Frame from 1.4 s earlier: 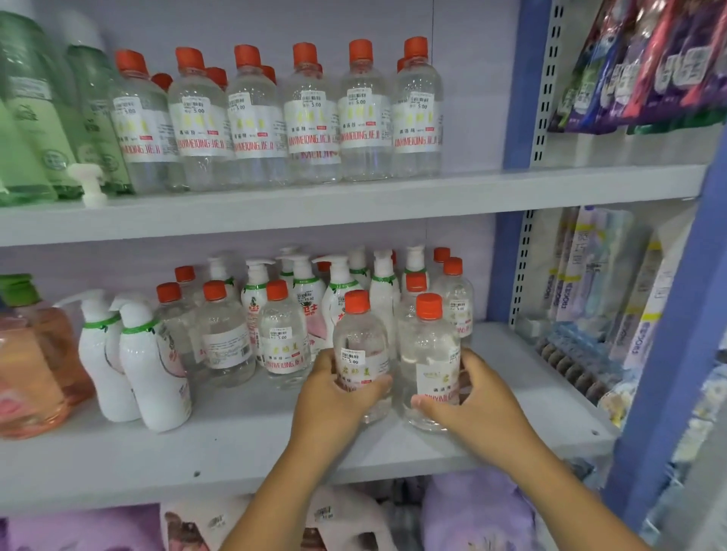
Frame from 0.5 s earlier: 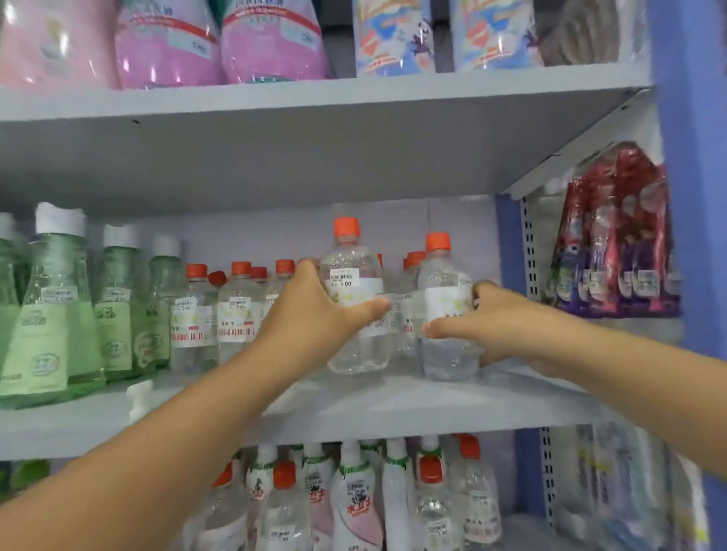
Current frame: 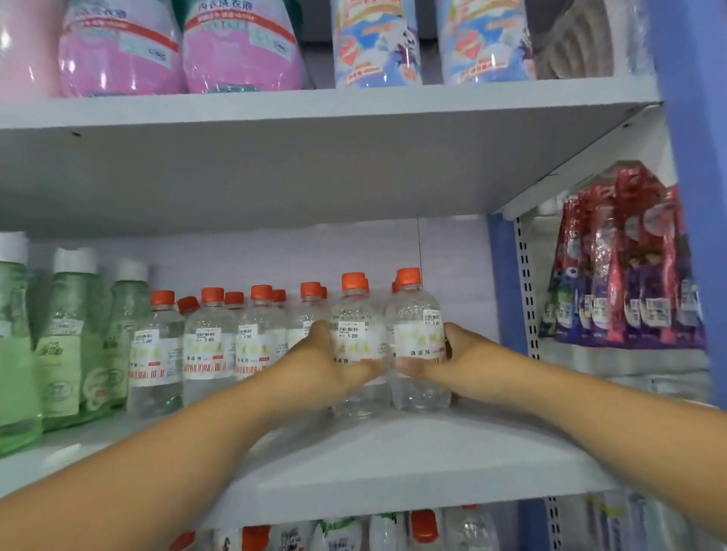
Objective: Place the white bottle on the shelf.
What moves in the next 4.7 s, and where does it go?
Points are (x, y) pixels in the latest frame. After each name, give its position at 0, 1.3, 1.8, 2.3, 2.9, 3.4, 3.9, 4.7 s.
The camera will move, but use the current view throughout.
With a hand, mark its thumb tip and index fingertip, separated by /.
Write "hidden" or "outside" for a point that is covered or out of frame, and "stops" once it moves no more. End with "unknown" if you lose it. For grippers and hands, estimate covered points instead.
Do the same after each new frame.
clear bottle with orange cap: outside outside outside outside outside (247, 537) (187, 339) (216, 361)
clear bottle with orange cap: outside outside outside outside outside (356, 543) (322, 342) (262, 362)
left hand: (388, 364)/(346, 333) (380, 373)/(350, 343) outside outside outside unknown
right hand: (383, 365)/(397, 351) (405, 379)/(421, 349) outside/(534, 511) outside outside unknown

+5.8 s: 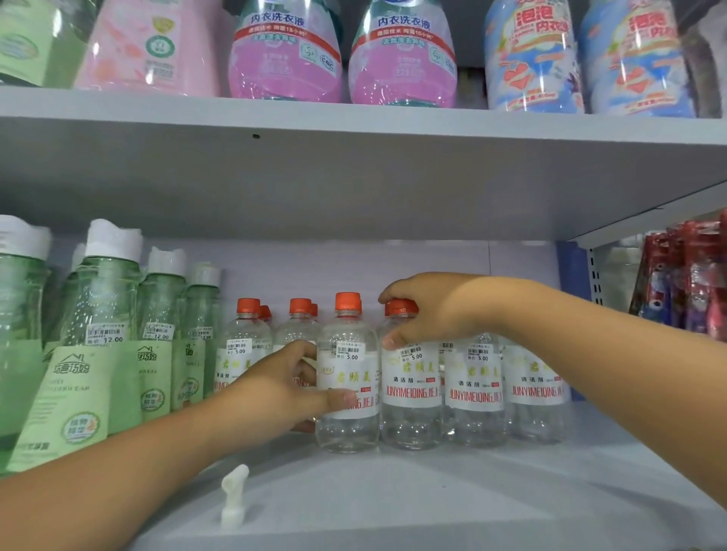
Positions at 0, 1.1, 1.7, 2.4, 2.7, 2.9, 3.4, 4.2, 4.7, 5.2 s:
clear bottle with orange cap: (410, 377) (410, 362) stops
clear bottle with orange cap: outside outside outside outside outside outside outside (78, 386) (150, 389) (173, 383)
clear bottle with orange cap: outside outside outside outside outside outside outside (342, 365) (296, 387) (281, 382)
left hand: (356, 403)/(338, 366) outside outside outside outside outside outside (106, 443)/(105, 402) (174, 423)/(129, 317) (193, 384)/(155, 309)
right hand: (380, 339)/(376, 294) outside outside outside outside outside outside (285, 435)/(334, 375) (243, 432)/(292, 403) (236, 353)/(268, 262)

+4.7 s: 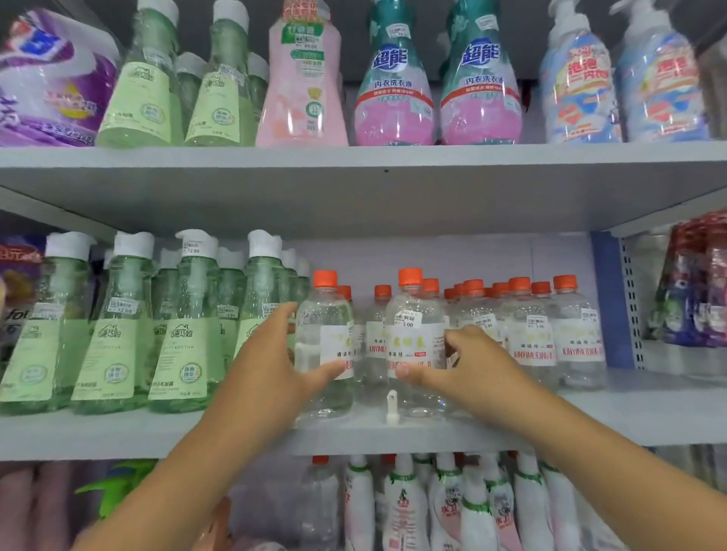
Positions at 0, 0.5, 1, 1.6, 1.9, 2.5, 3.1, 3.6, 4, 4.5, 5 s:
clear bottle with orange cap: (325, 344) (326, 343) (340, 341) (337, 339) stops
clear bottle with orange cap: (415, 344) (397, 343) (386, 344) (384, 335) stops
white pump bottle with green collar: (477, 517) (477, 517) (477, 517) (477, 517) (477, 517) (477, 517) (477, 517) (481, 550) (479, 547) outside (261, 550)
left hand: (350, 363)/(303, 298) (345, 342)/(306, 293) (339, 342)/(316, 299) (343, 346)/(310, 303) (346, 346)/(313, 315) (356, 351)/(324, 331) outside outside/(283, 536) outside/(283, 525) outside/(235, 545) outside
right hand: (394, 369)/(413, 354) (372, 322)/(378, 258) (363, 326)/(364, 276) (476, 288)/(477, 260) (603, 322)/(625, 316) (574, 352)/(577, 341) outside outside outside outside outside

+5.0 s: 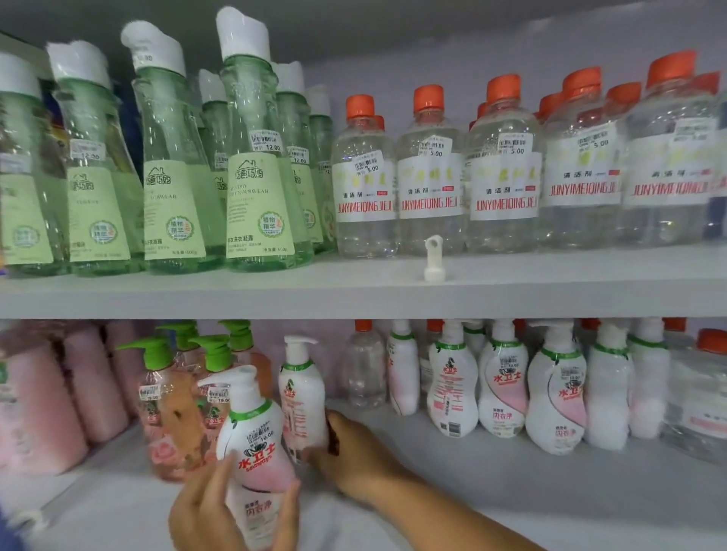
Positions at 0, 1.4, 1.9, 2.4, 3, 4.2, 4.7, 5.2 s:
clear bottle with orange cap: (365, 366) (368, 442) (373, 443) (371, 441) (368, 444) (388, 434) (398, 440) (390, 329)
clear bottle with orange cap: (432, 352) (432, 352) (432, 352) (432, 352) (432, 352) (462, 395) (500, 433) (556, 327)
white pump bottle with green collar: (402, 369) (403, 373) (368, 366) (364, 361) stops
white pump bottle with green collar: (452, 383) (452, 383) (452, 383) (443, 384) (652, 410) (673, 389) stops
left hand: (298, 472)/(250, 433) (382, 440)/(362, 400) (395, 478)/(365, 406) (393, 475)/(364, 409) (395, 476)/(368, 410) (406, 469)/(383, 413) (427, 489)/(397, 428) unknown
right hand: (299, 460)/(301, 434) (379, 317)/(400, 332) (360, 335)/(370, 335) (419, 335)/(418, 326) (631, 340)/(623, 333) (461, 344)/(467, 354) (471, 486)/(496, 429) unknown

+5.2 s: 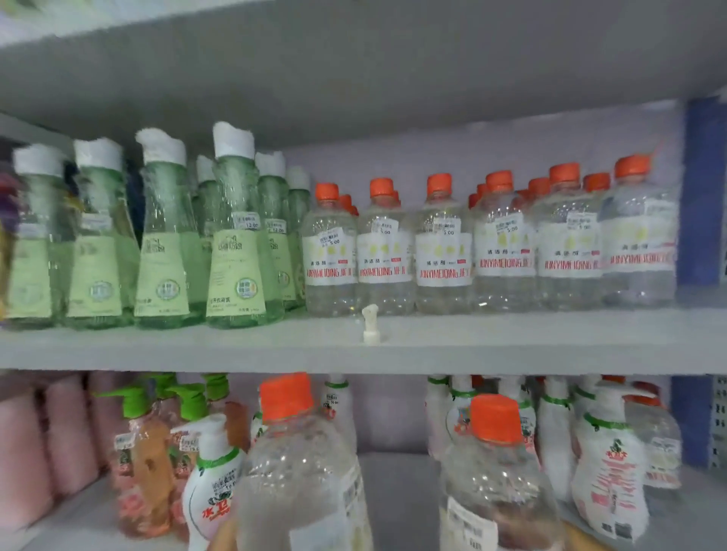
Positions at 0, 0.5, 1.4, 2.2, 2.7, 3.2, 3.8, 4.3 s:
clear bottle with orange cap: (343, 389) (308, 163) (596, 241) (610, 238) (604, 239) (604, 235) (608, 223) (608, 223)
clear bottle with orange cap: (481, 387) (545, 163) (714, 229) (693, 231) (704, 229) stops
white pump bottle with green collar: (610, 466) (610, 466) (610, 466) (610, 466) (610, 466) (610, 466) (616, 462) (425, 468)

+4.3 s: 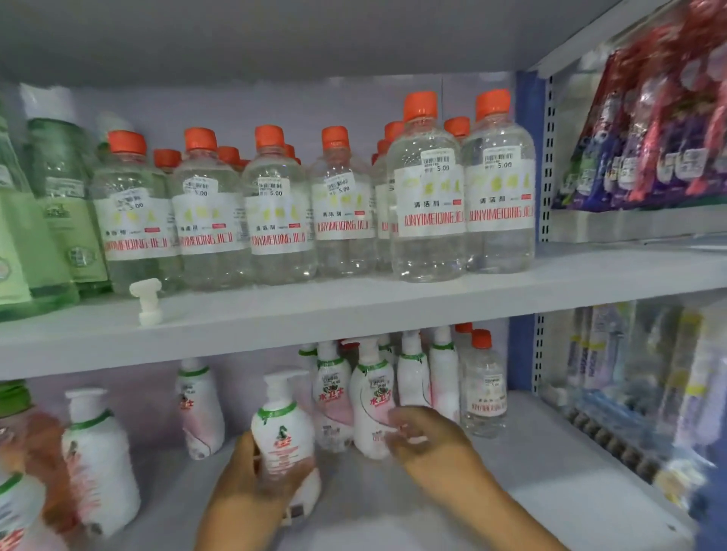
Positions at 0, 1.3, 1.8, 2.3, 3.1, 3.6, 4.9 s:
clear bottle with orange cap: (484, 384) (371, 452) (378, 450) (316, 447) (254, 214) (261, 211) (262, 202)
clear bottle with orange cap: (462, 347) (469, 358) (500, 428) (460, 453) (338, 203) (337, 203) (342, 197)
white pump bottle with green collar: (284, 449) (230, 424) stops
left hand: (316, 467)/(280, 427) (416, 491)/(371, 426) (418, 493)/(378, 444) (272, 490)/(298, 492) (279, 230)/(226, 173) (278, 226)/(216, 159) (278, 411)/(283, 365)
right hand: (389, 439)/(386, 422) (455, 380)/(463, 368) (482, 474)/(493, 428) outside/(418, 380) (290, 230)/(364, 150) (319, 239)/(369, 146) (439, 396)/(424, 383)

